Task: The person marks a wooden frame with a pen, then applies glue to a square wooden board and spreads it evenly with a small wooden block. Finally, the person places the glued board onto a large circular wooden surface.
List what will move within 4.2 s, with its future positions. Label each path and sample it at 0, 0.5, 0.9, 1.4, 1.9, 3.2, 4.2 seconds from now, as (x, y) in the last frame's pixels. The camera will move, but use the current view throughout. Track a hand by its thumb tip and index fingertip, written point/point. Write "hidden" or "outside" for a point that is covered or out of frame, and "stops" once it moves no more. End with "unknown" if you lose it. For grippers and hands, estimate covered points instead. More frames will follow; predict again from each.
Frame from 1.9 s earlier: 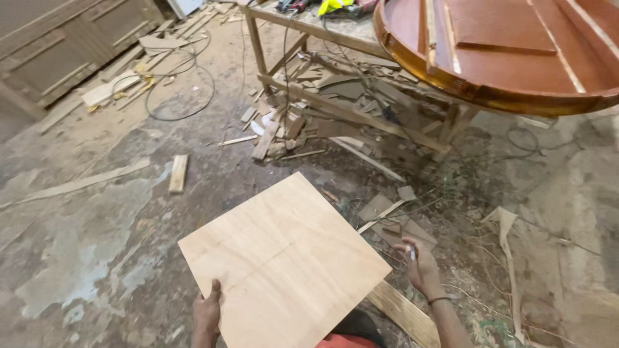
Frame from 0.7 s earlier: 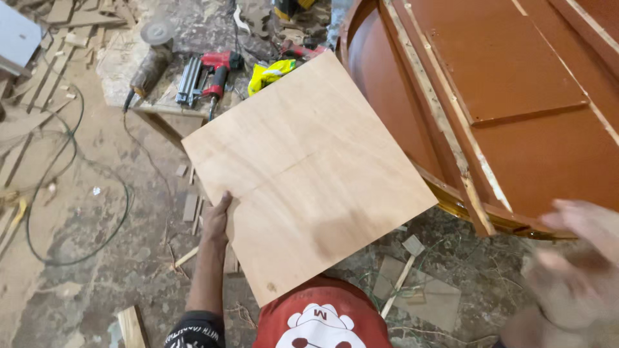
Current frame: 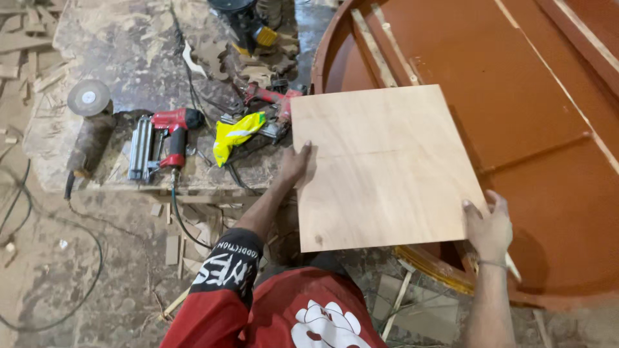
square plywood board: (382, 166) (386, 217) stops
yellow glue pouch: (236, 134) (236, 134) (236, 134) (274, 166) (328, 198) (451, 211) (443, 273)
left hand: (311, 143)/(308, 146) (274, 156)/(264, 153) (234, 142)/(228, 123) (252, 166)/(254, 153) (305, 224)/(300, 198) (426, 228)/(434, 194) (440, 249)/(460, 229)
right hand: (466, 206)/(491, 196) (463, 190)/(487, 183) (281, 168)/(293, 146) (241, 169)/(264, 145) (290, 198)/(310, 190) (430, 217)/(450, 181) (448, 267)/(466, 253)

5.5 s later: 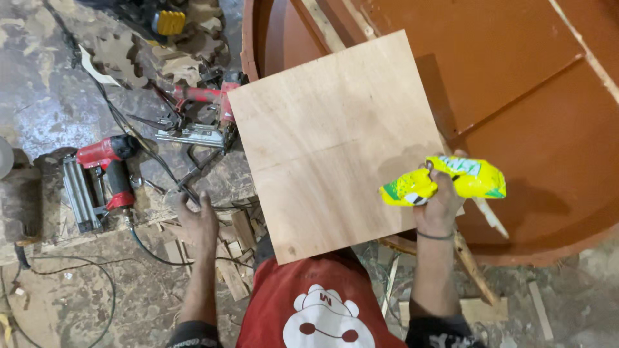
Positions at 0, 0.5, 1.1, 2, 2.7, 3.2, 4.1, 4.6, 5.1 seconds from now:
square plywood board: (340, 145) (340, 145) (340, 145) (340, 145) (340, 145) (340, 145) (340, 145) (340, 145) (302, 195)
yellow glue pouch: (443, 181) (387, 127) (416, 110) (414, 105) (399, 118) (406, 136) (424, 173) (452, 196) (453, 172)
left hand: (206, 192)/(184, 192) (380, 152)/(391, 89) (419, 112)/(429, 84) (426, 107)/(427, 84) (406, 126)/(407, 103) (410, 151)/(413, 125) (421, 193)/(431, 160) (275, 220)/(259, 207) (248, 238)/(252, 231)
right hand: (433, 173)/(456, 152) (367, 119)/(386, 103) (392, 105)/(409, 93) (394, 99)/(407, 87) (379, 114)/(391, 105) (387, 129)/(405, 121) (407, 161)/(420, 153) (474, 192)/(477, 179) (474, 152)/(460, 144)

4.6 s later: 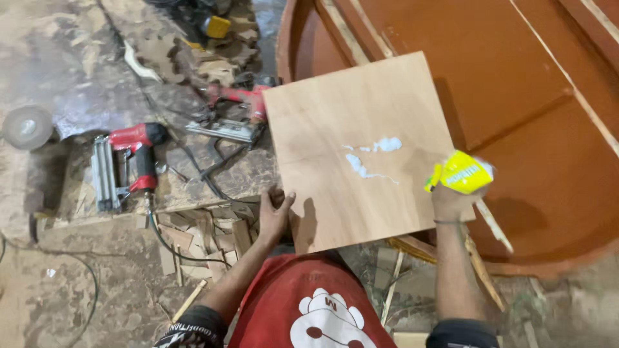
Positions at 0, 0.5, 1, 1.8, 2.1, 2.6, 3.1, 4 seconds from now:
square plywood board: (366, 153) (335, 155) (118, 197) (55, 341) outside outside outside outside
yellow glue pouch: (460, 174) (461, 150) (270, 137) (240, 177) stops
left hand: (292, 191)/(276, 180) (264, 205)/(268, 201) (107, 296)/(113, 284) outside outside outside outside outside
right hand: (481, 166)/(484, 156) (484, 124)/(471, 120) (266, 147)/(274, 120) (236, 206)/(231, 191) (235, 241)/(229, 231) (182, 264)/(180, 259) (69, 324)/(77, 320) (117, 272)/(135, 265)

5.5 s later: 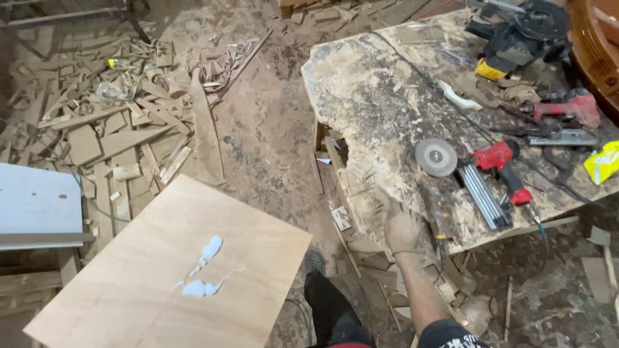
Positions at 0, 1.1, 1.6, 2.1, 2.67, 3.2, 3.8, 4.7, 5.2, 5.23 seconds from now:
square plywood board: (179, 280) (322, 81) (334, 91) (335, 88) (342, 101) (339, 95) (335, 92) stops
small wooden block: (368, 208) hidden (346, 115) (328, 95) (323, 88) (325, 94) (307, 80) (333, 78) (286, 71) (291, 75)
left hand: (182, 304)/(179, 303) (280, 98)/(282, 107) (290, 118)/(290, 127) (280, 110)/(283, 113) (268, 120)/(272, 120) (275, 89)/(281, 90) (272, 87)/(277, 91) (269, 81)/(276, 84) (252, 72)/(256, 73) (252, 71)/(255, 73)
right hand: (391, 209)/(393, 196) (289, 231)/(297, 228) (345, 118)/(351, 119) (321, 95)/(328, 89) (321, 94)/(328, 86) (321, 101)/(326, 104) (300, 89)/(307, 91) (326, 84)/(335, 84) (281, 77)/(295, 76) (287, 83)/(297, 84)

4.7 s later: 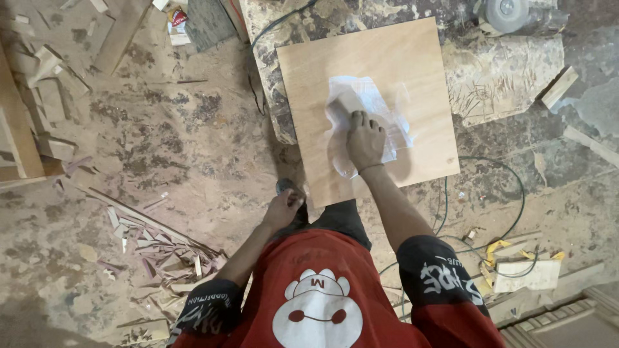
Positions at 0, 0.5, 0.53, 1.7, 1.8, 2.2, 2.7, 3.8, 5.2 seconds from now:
square plywood board: (368, 111) (368, 111) (368, 111) (367, 117) (366, 117) (359, 126) (357, 124) (370, 121) (338, 100)
small wooden block: (348, 108) (320, 172) (323, 166) (307, 195) (331, 173) (299, 207) (298, 210) (378, 130) (287, 156)
left hand: (306, 196)/(299, 186) (271, 218)/(263, 213) (270, 219)/(262, 214) (274, 144)/(301, 162) (278, 142)/(298, 161) (280, 146)/(297, 166) (285, 148)/(300, 158) (282, 181)/(299, 180) (215, 117)/(246, 115)
right hand: (355, 118)/(355, 106) (327, 179)/(326, 161) (335, 172)/(335, 158) (310, 211)/(315, 194) (326, 201)/(333, 185) (303, 226)/(307, 211) (304, 226)/(307, 211) (385, 143)/(386, 128) (297, 166)/(289, 151)

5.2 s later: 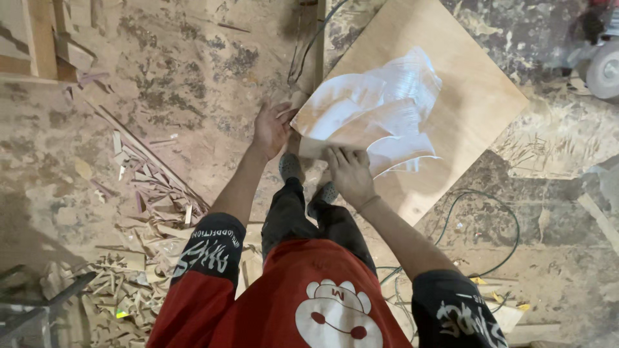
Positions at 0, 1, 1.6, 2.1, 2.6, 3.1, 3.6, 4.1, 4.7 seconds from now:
square plywood board: (408, 114) (395, 96) (387, 92) (387, 99) (389, 98) (387, 107) (387, 101) (381, 94) (377, 88)
small wooden block: (327, 150) (372, 113) (350, 128) (355, 133) (359, 158) (383, 174) (390, 173) (413, 183) (397, 138)
left hand: (268, 86)/(298, 93) (383, 192)/(375, 180) (348, 208)/(373, 187) (340, 219)/(375, 192) (338, 226)/(370, 194) (334, 225)/(372, 194) (340, 225)/(367, 197) (368, 208)/(369, 197) (329, 193)/(332, 185)
right hand: (333, 163)/(330, 145) (394, 124)/(382, 111) (373, 143)/(357, 135) (372, 142)/(359, 134) (383, 160)/(366, 153) (406, 175)/(391, 171) (419, 173)/(405, 170) (433, 176)/(414, 174) (413, 138)/(397, 134)

